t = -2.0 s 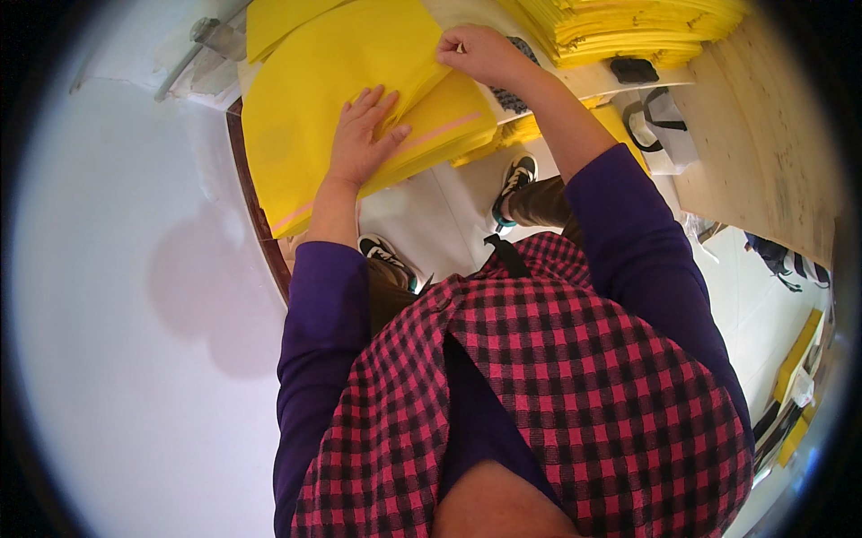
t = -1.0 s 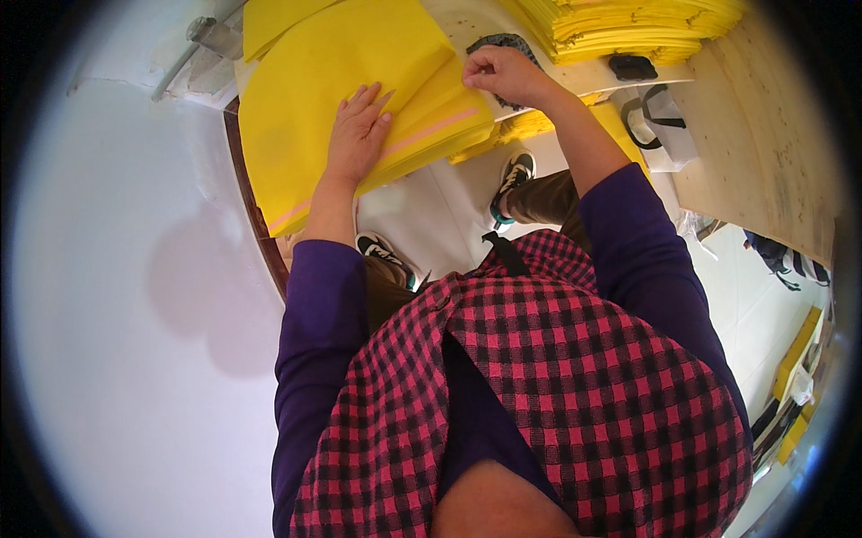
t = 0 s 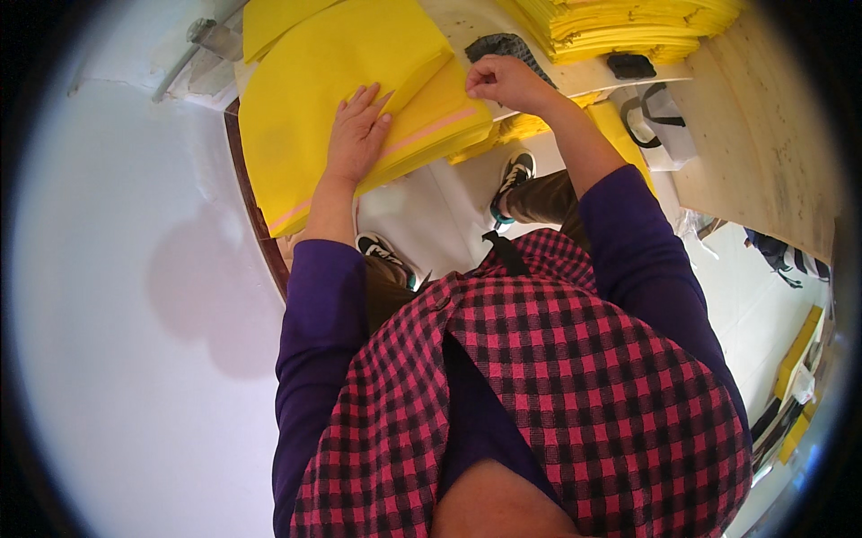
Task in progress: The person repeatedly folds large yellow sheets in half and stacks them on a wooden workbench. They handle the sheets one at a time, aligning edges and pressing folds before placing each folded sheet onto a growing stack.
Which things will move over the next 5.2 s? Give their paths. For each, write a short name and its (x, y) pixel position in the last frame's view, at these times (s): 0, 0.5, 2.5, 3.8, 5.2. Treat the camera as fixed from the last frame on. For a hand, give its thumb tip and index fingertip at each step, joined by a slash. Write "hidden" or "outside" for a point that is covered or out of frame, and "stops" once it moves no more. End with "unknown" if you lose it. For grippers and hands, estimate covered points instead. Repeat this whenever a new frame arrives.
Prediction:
right hand: (471, 94)/(472, 87) (450, 65)/(456, 60) (454, 82)/(463, 63) (475, 110)/(470, 96) (497, 78)/(491, 75)

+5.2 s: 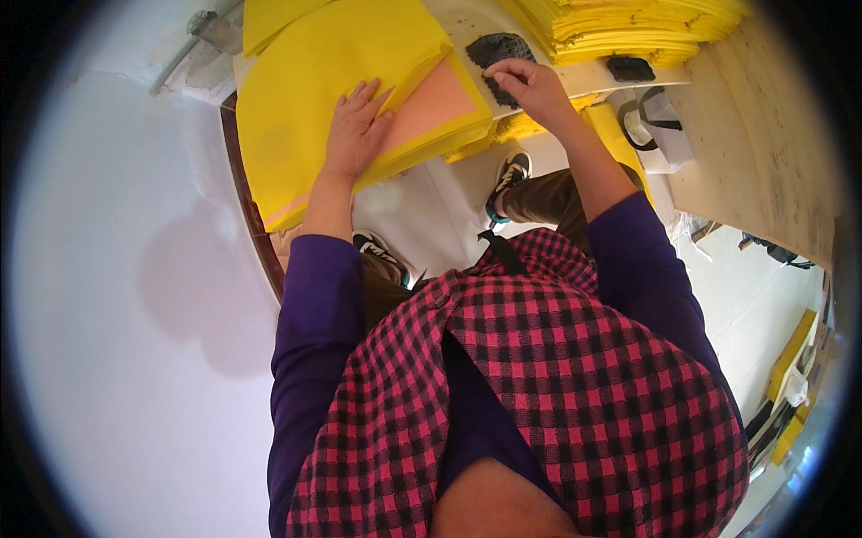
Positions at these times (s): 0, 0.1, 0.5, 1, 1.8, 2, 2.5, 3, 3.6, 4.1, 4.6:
right hand: (497, 77)/(490, 74) (487, 87)/(478, 84) (475, 99)/(467, 97) (455, 107)/(451, 99) (434, 101)/(436, 75) (436, 81)/(432, 74) (460, 53)/(464, 50) (485, 100)/(483, 90) (510, 83)/(512, 77) (471, 94)/(471, 88) (446, 62)/(451, 60)

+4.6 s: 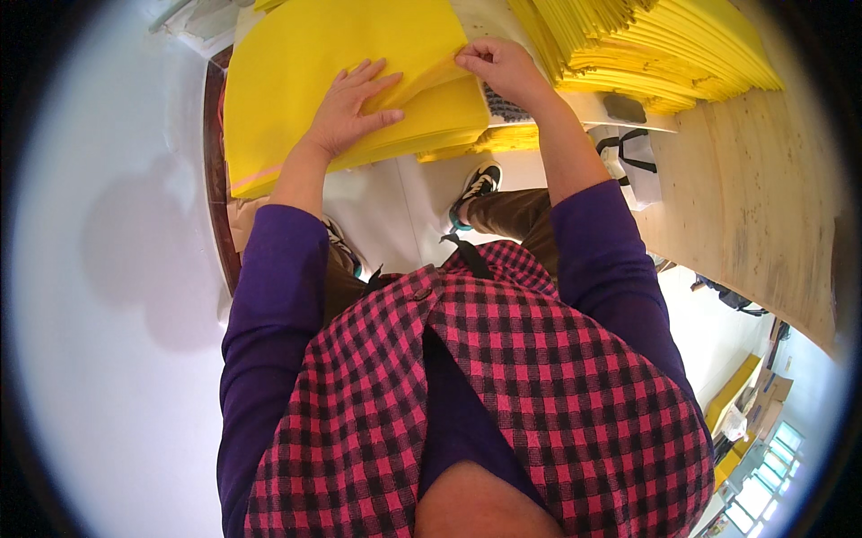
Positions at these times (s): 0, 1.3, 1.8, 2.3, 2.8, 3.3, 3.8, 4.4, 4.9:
right hand: (458, 61)/(462, 61) (466, 61)/(470, 57) (471, 109)/(471, 97) (467, 83)/(483, 82) (460, 68)/(467, 68) (458, 67)/(463, 66) (482, 81)/(483, 75) (476, 99)/(481, 95) (468, 75)/(473, 73)

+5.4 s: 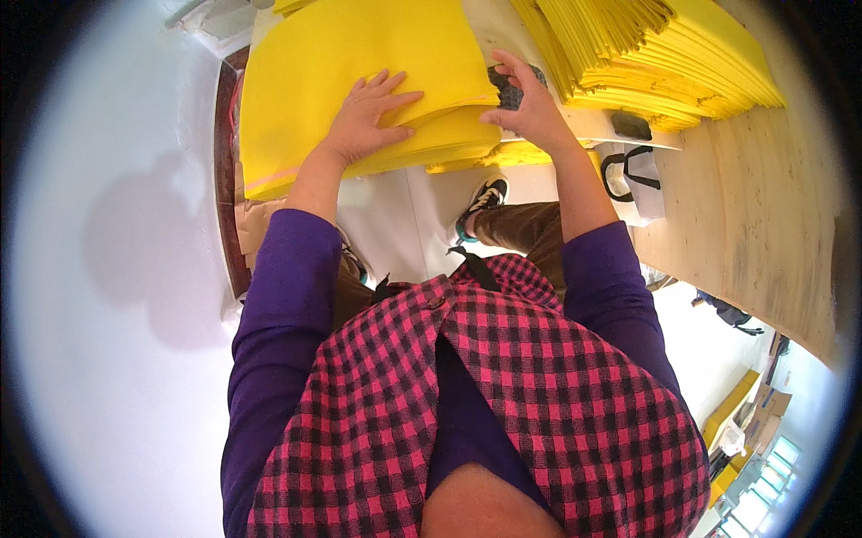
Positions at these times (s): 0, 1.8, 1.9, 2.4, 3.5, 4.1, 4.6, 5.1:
bunch of yellow fabric sheets: (364, 74) (355, 76) (355, 76) (352, 57) (351, 66) stops
left hand: (408, 131)/(420, 92) (249, 169)/(263, 144) (250, 169)/(264, 144) (244, 112)/(252, 109) (254, 124)/(257, 117) (232, 120)/(248, 120) (254, 125)/(260, 120) (256, 128)/(259, 122)
right hand: (481, 110)/(491, 60) (478, 108)/(469, 101) (478, 107)/(469, 100) (477, 62)/(476, 64) (479, 67)/(475, 68) (479, 67)/(473, 70) (476, 65)/(471, 68) (472, 65)/(477, 67)

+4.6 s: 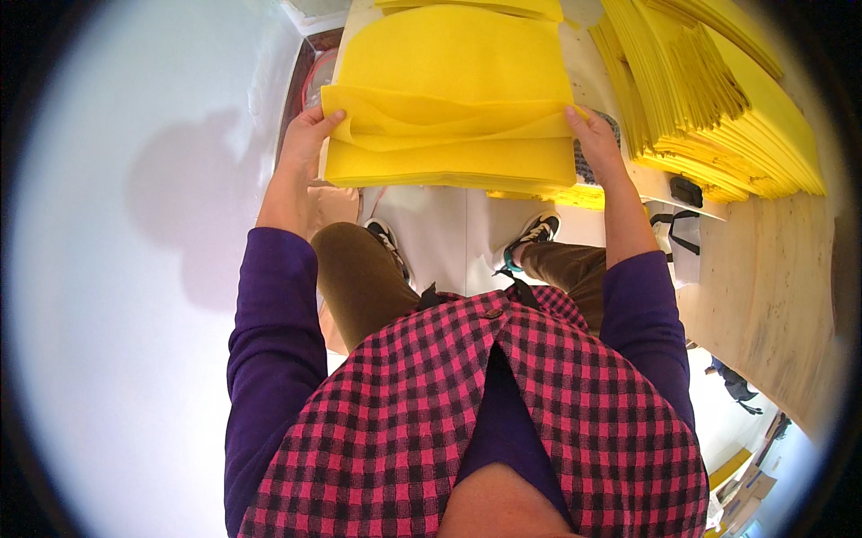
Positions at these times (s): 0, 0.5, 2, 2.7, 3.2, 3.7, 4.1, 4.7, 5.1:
left hand: (342, 109)/(347, 105) (342, 112)/(346, 107) (340, 115)/(342, 110) (320, 112)/(323, 102) (330, 119)/(337, 116) (330, 110)/(332, 120) (337, 107)/(330, 122) stops
right hand: (565, 107)/(557, 108) (562, 107)/(564, 108) (564, 105)/(565, 101) (576, 117)/(576, 107) (565, 120)/(565, 115) (561, 116)/(568, 121) (559, 117)/(567, 121) (468, 119)/(483, 82) (454, 131)/(476, 93)

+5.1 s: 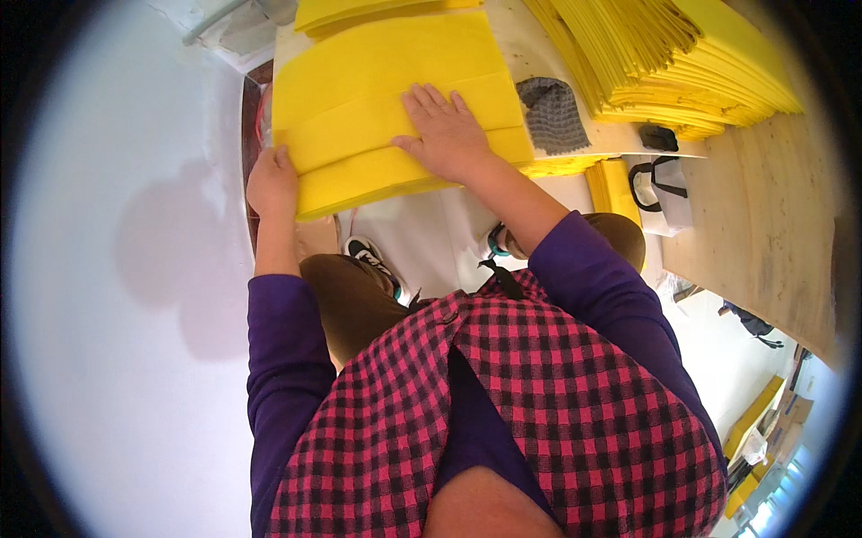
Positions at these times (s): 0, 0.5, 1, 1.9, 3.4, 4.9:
left hand: (282, 147)/(277, 160) (271, 146)/(257, 137) (390, 120)/(362, 93) unknown
right hand: (397, 139)/(411, 93) (440, 122)/(459, 81) (441, 122)/(460, 82) (438, 132)/(456, 89) (504, 98)/(495, 98) (486, 38)/(488, 37)

